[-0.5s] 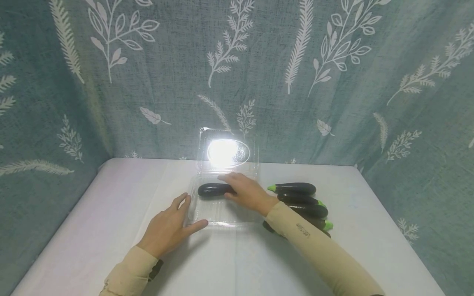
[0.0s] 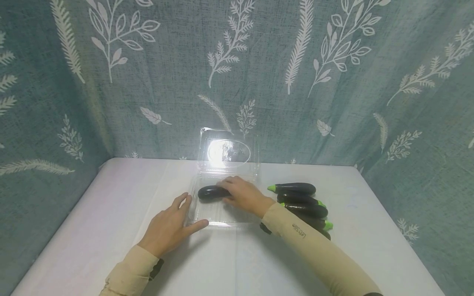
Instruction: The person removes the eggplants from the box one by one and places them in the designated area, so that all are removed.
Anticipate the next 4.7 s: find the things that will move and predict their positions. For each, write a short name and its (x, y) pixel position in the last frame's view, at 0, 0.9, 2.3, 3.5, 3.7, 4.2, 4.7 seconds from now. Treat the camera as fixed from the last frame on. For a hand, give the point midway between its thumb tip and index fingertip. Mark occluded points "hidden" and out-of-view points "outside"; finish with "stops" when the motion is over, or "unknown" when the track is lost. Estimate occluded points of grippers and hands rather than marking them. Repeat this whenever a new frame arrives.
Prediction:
dark purple eggplant: (220, 193) (221, 197) (228, 188) (291, 212) (297, 226) (303, 239) hidden
right hand: (214, 193) (217, 196) (225, 187) (284, 214) (290, 226) (296, 239) unknown

